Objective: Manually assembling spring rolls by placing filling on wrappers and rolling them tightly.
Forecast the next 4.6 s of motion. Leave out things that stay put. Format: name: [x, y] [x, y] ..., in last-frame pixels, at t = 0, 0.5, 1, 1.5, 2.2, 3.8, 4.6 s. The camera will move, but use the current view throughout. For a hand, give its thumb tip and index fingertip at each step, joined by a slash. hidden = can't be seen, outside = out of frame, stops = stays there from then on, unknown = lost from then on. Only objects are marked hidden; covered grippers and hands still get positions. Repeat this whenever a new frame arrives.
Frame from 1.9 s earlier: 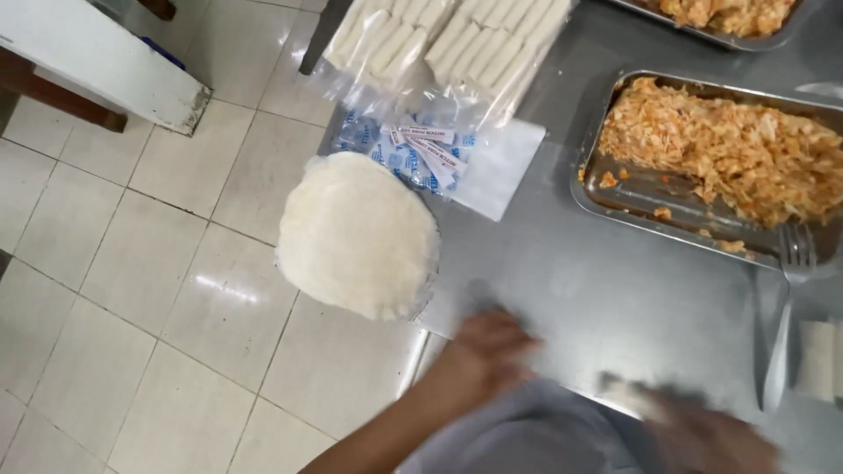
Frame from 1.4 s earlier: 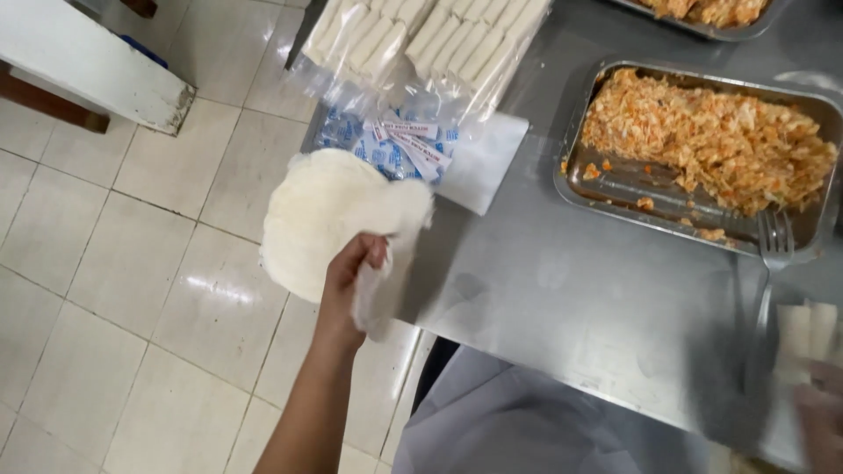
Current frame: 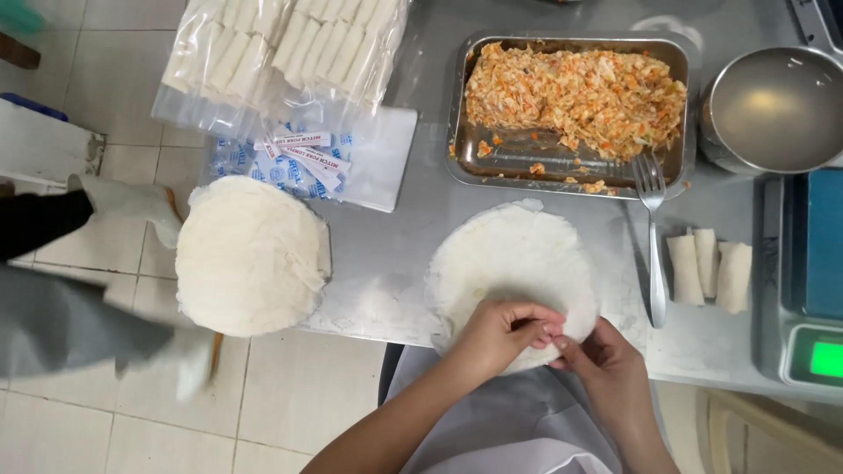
thin round spring roll wrapper: [514, 283] [520, 288] [522, 295] [523, 295] [518, 310] [551, 288] [523, 264]
thin round spring roll wrapper: hidden hidden hidden hidden [535, 319] [274, 265] [274, 265]
metal fork: [653, 237] [653, 237] [653, 237] [653, 237] [653, 237] [653, 237] [630, 258]
left hand: [551, 325]/[562, 321] [572, 370]/[564, 314] [571, 343]/[576, 300] [560, 316]/[575, 294] [498, 331]/[526, 302] [479, 290]/[470, 253] [463, 294]/[472, 281]
right hand: [558, 336]/[557, 321] [556, 334]/[580, 356] [563, 328]/[590, 285] [569, 311]/[579, 320] [578, 313]/[581, 329] [644, 319]/[660, 281] [642, 299]/[635, 259]

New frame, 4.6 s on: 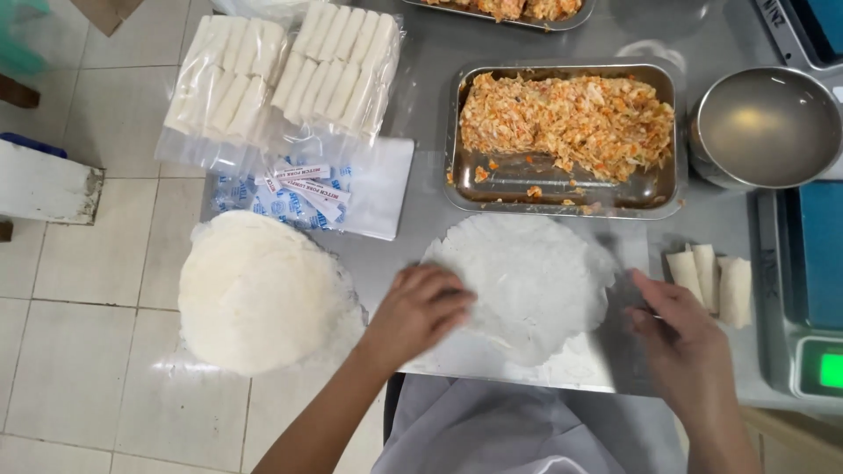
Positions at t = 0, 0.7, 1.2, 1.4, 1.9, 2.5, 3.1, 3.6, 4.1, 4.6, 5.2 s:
thin round spring roll wrapper: [524, 286] [505, 284] [505, 284] [505, 284] [505, 284] [505, 284] [505, 284] [495, 298] [493, 273] [495, 297] [494, 301]
metal fork: [630, 276] [694, 214] [717, 184] [697, 159] [721, 205] [568, 296] [590, 293] [634, 262] [617, 263] stops
portion of orange vegetable filling: hidden hidden hidden [634, 170] [634, 204] [482, 307] [483, 315] [483, 315] [485, 324] [488, 333] hidden
left hand: [467, 319]/[475, 306] [451, 198]/[428, 165] [452, 257]/[452, 233] [462, 200]/[450, 178] [464, 194]/[454, 176] [487, 364]/[484, 351] [488, 351]/[481, 355] [485, 342]/[487, 331] [489, 266]/[490, 269] [464, 337]/[473, 320] [485, 337]/[477, 338]
right hand: [645, 317]/[635, 277] [762, 245]/[678, 211] [789, 206]/[730, 172] [781, 190]/[723, 156] [809, 206]/[749, 199] [624, 331]/[587, 300] [637, 355]/[613, 329] [632, 330]/[638, 279] [472, 321]/[468, 299] [573, 341]/[563, 316] [494, 346]/[490, 331]

